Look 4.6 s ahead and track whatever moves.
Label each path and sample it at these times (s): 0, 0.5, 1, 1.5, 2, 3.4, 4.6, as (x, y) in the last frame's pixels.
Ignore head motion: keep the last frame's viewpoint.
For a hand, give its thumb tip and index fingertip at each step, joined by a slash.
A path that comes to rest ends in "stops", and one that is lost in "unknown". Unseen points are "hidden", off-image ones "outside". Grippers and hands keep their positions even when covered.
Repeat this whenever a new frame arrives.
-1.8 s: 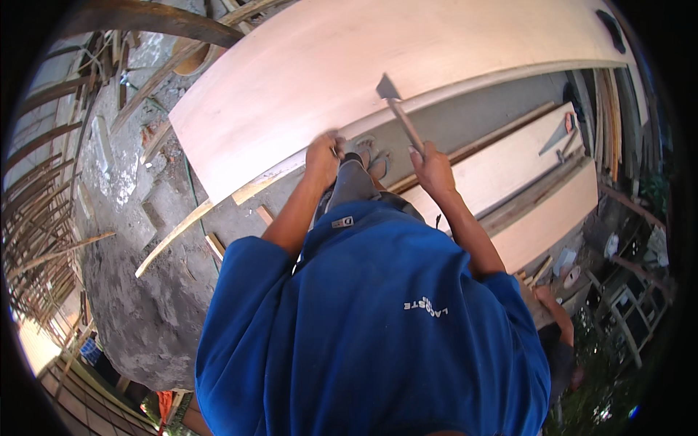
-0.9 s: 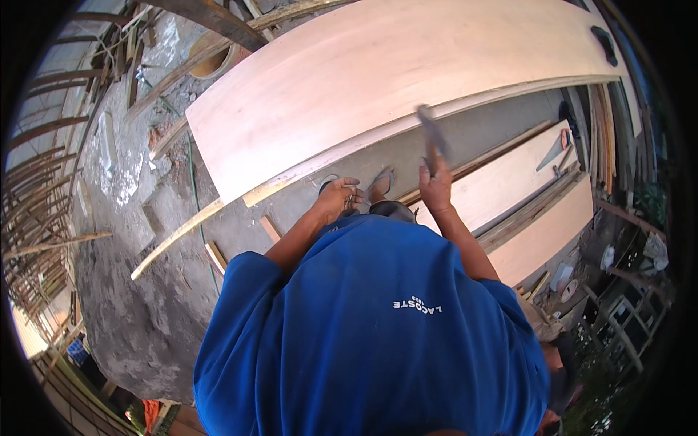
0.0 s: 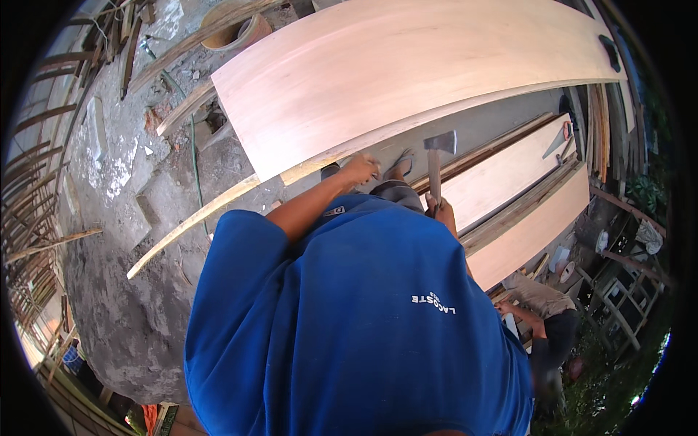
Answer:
hatchet with wooden handle: (435, 166) (412, 144) (437, 142) (437, 142) (405, 131) (433, 134) (392, 143)
left hand: (376, 168)/(378, 163) (403, 177)/(407, 171) (407, 173)/(406, 177) (381, 117)/(381, 114) (381, 121)/(381, 118) (335, 182)/(335, 178) (324, 139)/(323, 135)
right hand: (426, 193)/(428, 204) (400, 190)/(403, 183) (413, 179)/(416, 176) (427, 178)/(430, 184) (413, 170)/(424, 172) (411, 162)/(420, 161) (401, 177)/(409, 179)

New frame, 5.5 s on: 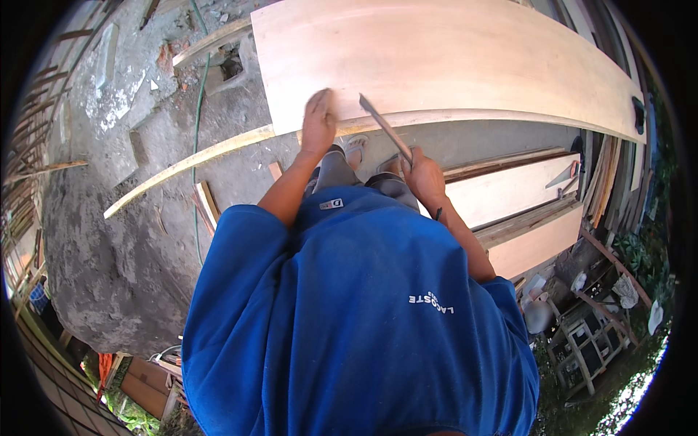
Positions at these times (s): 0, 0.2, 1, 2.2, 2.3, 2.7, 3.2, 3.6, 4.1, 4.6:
hatchet with wooden handle: (385, 126) (391, 110) (436, 163) (434, 121) (431, 124) (445, 126) (425, 121) (440, 122) (382, 111) (388, 117)
large plywood sheet: (447, 61) (447, 61) (447, 61) (447, 61) (433, 46) (421, 44) (427, 38) (441, 44) stops
long thin wooden strip: (360, 119) (360, 119) (360, 119) (360, 119) (349, 114) (340, 118) (348, 100) (355, 104) stops
left hand: (336, 112)/(331, 90) (310, 115)/(298, 93) (302, 142)/(286, 138) (312, 118)/(293, 113) (299, 119)/(290, 111) (276, 119)/(284, 115) (278, 110)/(282, 108) (311, 129)/(309, 124) (307, 127)/(305, 128) (335, 112)/(334, 105)
right hand: (401, 158)/(414, 157) (401, 152)/(416, 151) (437, 193)/(440, 206) (457, 151)/(468, 160) (453, 153)/(464, 162) (462, 161)/(473, 169) (445, 155)/(455, 160) (452, 159)/(461, 165) (410, 141)/(421, 136) (390, 153)/(398, 160)

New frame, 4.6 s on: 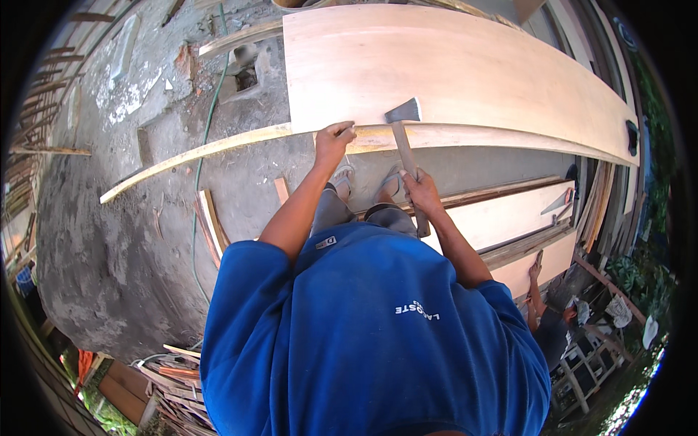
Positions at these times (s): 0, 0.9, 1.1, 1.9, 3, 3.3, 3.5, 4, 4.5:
hatchet with wooden handle: (402, 140) (384, 137) (392, 133) (387, 129) (391, 169) (392, 169) (389, 152) (390, 169) (420, 179)
large plywood sheet: (458, 74) (458, 74) (458, 74) (457, 75) (458, 87) (456, 90) (457, 87) (460, 93) (496, 91)
long thin wooden strip: (369, 125) (369, 125) (369, 125) (359, 127) (360, 148) (361, 149) (360, 146) (291, 164) (270, 160)
left hand: (354, 129)/(353, 123) (366, 121)/(368, 117) (366, 121)/(368, 116) (313, 137)/(305, 105) (303, 159)/(292, 146) (302, 160)/(293, 148) (301, 161)/(291, 150) (301, 167)/(292, 156) (300, 162)/(292, 142)
right hand: (402, 173)/(409, 181) (394, 173)/(407, 177) (395, 176)/(407, 179) (390, 169)/(400, 167) (398, 197)/(407, 193) (398, 195)/(408, 189) (398, 198)/(408, 192) (396, 205)/(407, 200) (410, 209)/(414, 208)

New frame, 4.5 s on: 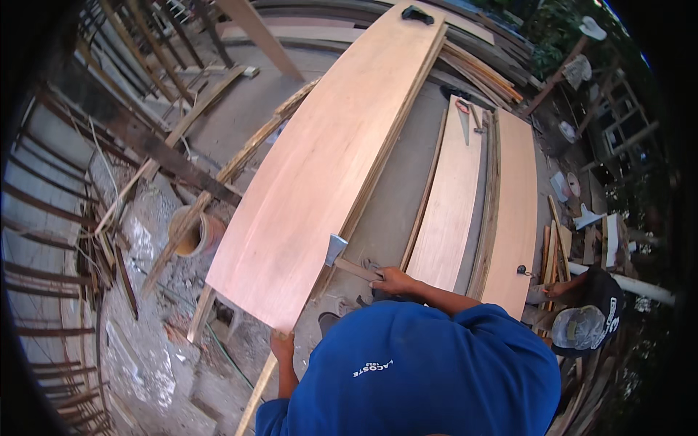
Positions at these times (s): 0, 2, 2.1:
hatchet with wooden handle: (351, 265) (360, 87) (360, 87)
large plywood sheet: (325, 158) (398, 51) (398, 51)
long thin wooden strip: (278, 349) (410, 100) (410, 100)
left hand: (294, 333)/(279, 327) (420, 83)/(411, 69) (422, 78)/(413, 64)
right hand: (372, 285)/(377, 280) (462, 200)/(461, 204) (459, 193)/(458, 198)

